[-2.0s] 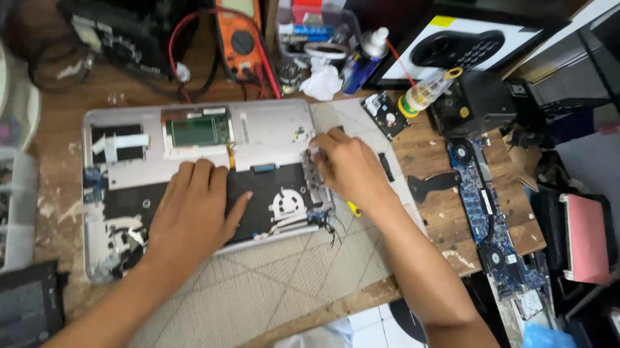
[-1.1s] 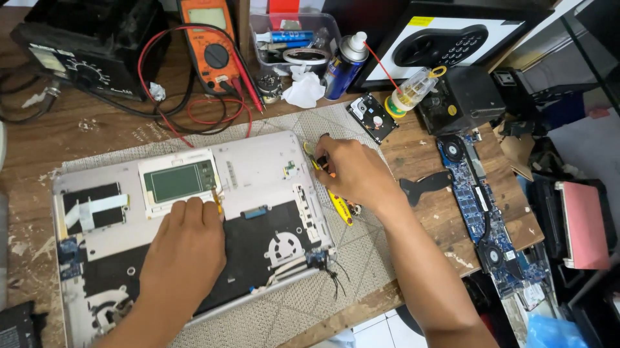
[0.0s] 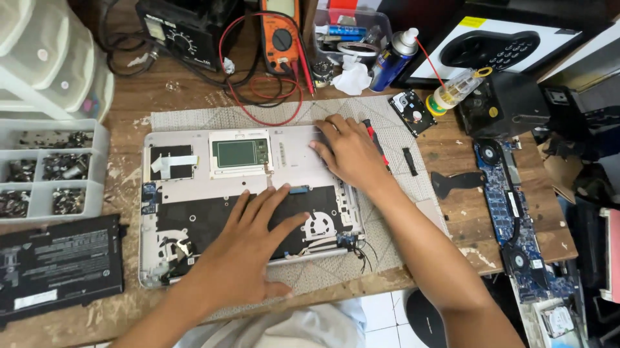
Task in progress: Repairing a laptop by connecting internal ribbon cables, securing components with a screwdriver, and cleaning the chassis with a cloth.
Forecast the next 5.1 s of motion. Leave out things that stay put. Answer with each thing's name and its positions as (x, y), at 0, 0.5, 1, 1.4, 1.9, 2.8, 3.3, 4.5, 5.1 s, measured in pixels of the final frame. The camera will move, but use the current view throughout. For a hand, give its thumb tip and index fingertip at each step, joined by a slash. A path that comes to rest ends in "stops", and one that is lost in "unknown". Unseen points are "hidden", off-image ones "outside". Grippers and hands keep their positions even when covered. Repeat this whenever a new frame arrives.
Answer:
opened silver laptop chassis: (250, 201) (252, 201) (282, 212) (306, 204) (277, 199) (253, 186) (258, 192) (263, 186) (262, 183)
left hand: (290, 296)/(306, 217) (286, 275)/(274, 239) (274, 298)/(251, 253) (236, 240)/(199, 205) (255, 107)/(246, 120) (291, 121)/(265, 113) (288, 128)/(264, 139) (287, 124)/(277, 115) (283, 122)/(278, 99)
right hand: (312, 144)/(316, 124) (303, 139)/(329, 138) (352, 188)/(335, 178) (365, 223)/(363, 218) (294, 280)/(289, 260) (261, 245)/(238, 255) (273, 258)/(252, 268) (267, 259)/(245, 268) (295, 273)/(276, 256)

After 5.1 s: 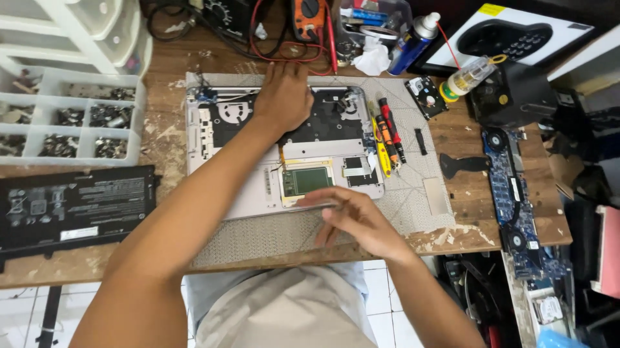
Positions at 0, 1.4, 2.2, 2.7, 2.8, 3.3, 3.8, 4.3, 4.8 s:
opened silver laptop chassis: (283, 150) (279, 142) (278, 141) (282, 137) stops
orange and black screwdriver: (387, 138) (388, 129) (409, 91) (363, 114) (362, 115) (358, 119) (356, 131) (353, 133) (364, 119)
left hand: (308, 91)/(304, 70) (314, 147)/(321, 143) (316, 158)/(328, 152) (311, 155)/(325, 136) (316, 159)/(325, 133) (321, 188)/(332, 137) (294, 195)/(329, 140) (286, 196)/(328, 142) (281, 110)/(297, 86)
right hand: (322, 214)/(304, 201) (392, 149)/(385, 115) (408, 109)/(416, 56) (354, 131)/(376, 86) (351, 131)/(375, 89) (347, 136)/(374, 93) (345, 149)/(374, 107) (343, 151)/(371, 109) (349, 136)/(387, 93)

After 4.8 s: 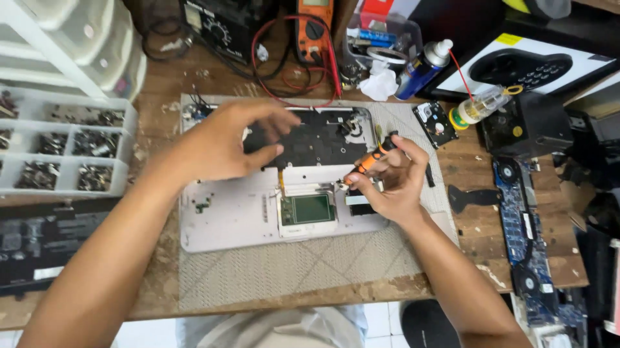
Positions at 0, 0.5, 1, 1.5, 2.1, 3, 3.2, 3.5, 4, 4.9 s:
orange and black screwdriver: (368, 161) (358, 155) (370, 153) (372, 143) (364, 158) (95, 129) (88, 127) (93, 140) (97, 152) (100, 127)
left hand: (278, 153)/(296, 129) (269, 189)/(271, 187) (264, 154)/(266, 155) (263, 145)/(265, 147) (178, 155)/(167, 162) (89, 191)/(29, 154) (80, 188)/(36, 158) (81, 192)/(47, 159) (84, 196)/(53, 163) (85, 191)/(47, 165)
right hand: (352, 177)/(395, 136) (347, 169)/(387, 125) (359, 164)/(406, 127) (365, 152)/(405, 112) (357, 169)/(400, 127) (85, 139)/(89, 126) (79, 139)/(74, 123) (82, 151)/(77, 135) (77, 164)/(79, 152) (89, 140)/(88, 129)

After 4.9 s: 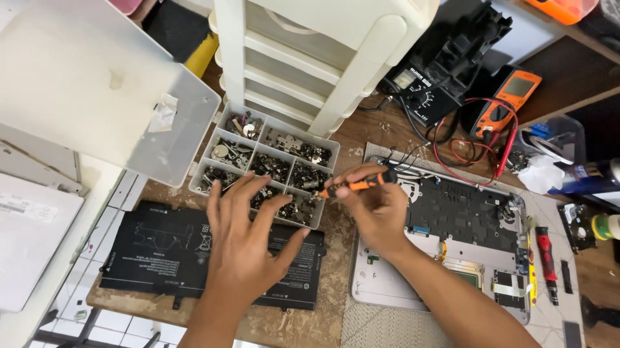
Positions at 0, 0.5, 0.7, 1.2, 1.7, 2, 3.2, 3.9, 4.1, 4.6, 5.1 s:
orange and black screwdriver: (356, 185) (367, 185) (366, 183) (367, 180) (365, 178) (366, 178) (444, 215) (549, 273) (532, 300) (541, 285) (532, 282)
left hand: (306, 229)/(287, 199) (309, 215)/(305, 204) (310, 213)/(307, 204) (306, 211)/(306, 210) (307, 211)/(306, 208) (309, 212)/(307, 209) (388, 239)/(388, 241) (493, 288)/(497, 273) (474, 301)/(476, 275) (478, 322)/(480, 309) (468, 308)/(472, 309)
right hand: (340, 192)/(346, 184) (356, 192)/(362, 180) (358, 190)/(363, 177) (359, 181)/(364, 168) (357, 182)/(361, 167) (360, 180)/(362, 167) (433, 216)/(441, 205) (524, 275)/(602, 250) (500, 308)/(568, 277) (521, 292)/(581, 265) (512, 288)/(575, 264)

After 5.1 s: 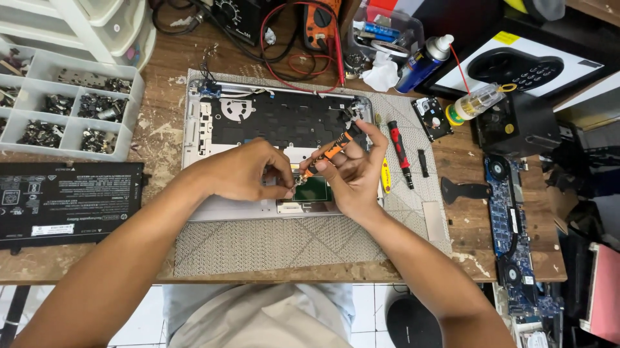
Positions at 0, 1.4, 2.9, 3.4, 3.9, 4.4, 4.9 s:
orange and black screwdriver: (329, 153) (294, 192) (289, 205) (293, 200) (294, 196) (295, 198) (314, 163)
left hand: (285, 195)/(292, 196) (273, 203)/(275, 192) (271, 206)/(277, 193) (274, 210)/(276, 194) stops
right hand: (316, 164)/(358, 123) (286, 208)/(302, 177) (285, 216)/(289, 198) (285, 218)/(299, 194) (277, 212)/(287, 194) (282, 216)/(303, 193) (296, 186)/(335, 141)

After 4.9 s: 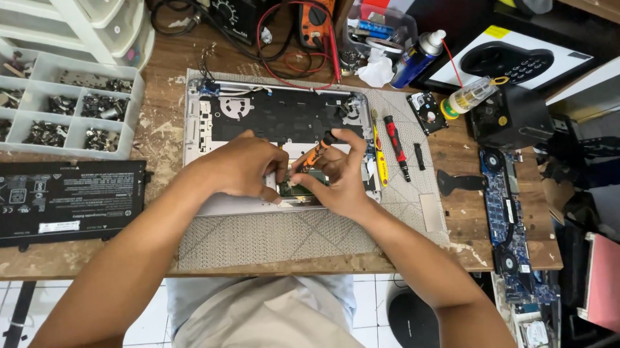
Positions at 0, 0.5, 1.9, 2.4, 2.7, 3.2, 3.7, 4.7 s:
orange and black screwdriver: (312, 157) (310, 162) (351, 117) (349, 117) (346, 119) (348, 118) (345, 122) (391, 162)
left hand: (276, 203)/(275, 185) (280, 201)/(277, 185) (269, 162)/(268, 159) (271, 137)/(272, 133) (269, 127)/(274, 122) (271, 126)/(276, 124) (274, 126)/(278, 125) (279, 129)/(283, 126)
right hand: (295, 179)/(331, 134) (292, 188)/(327, 141) (332, 131)/(381, 91) (331, 131)/(380, 91) (329, 134)/(379, 92) (329, 134)/(377, 93) (329, 135)/(371, 92) (379, 129)/(381, 117)

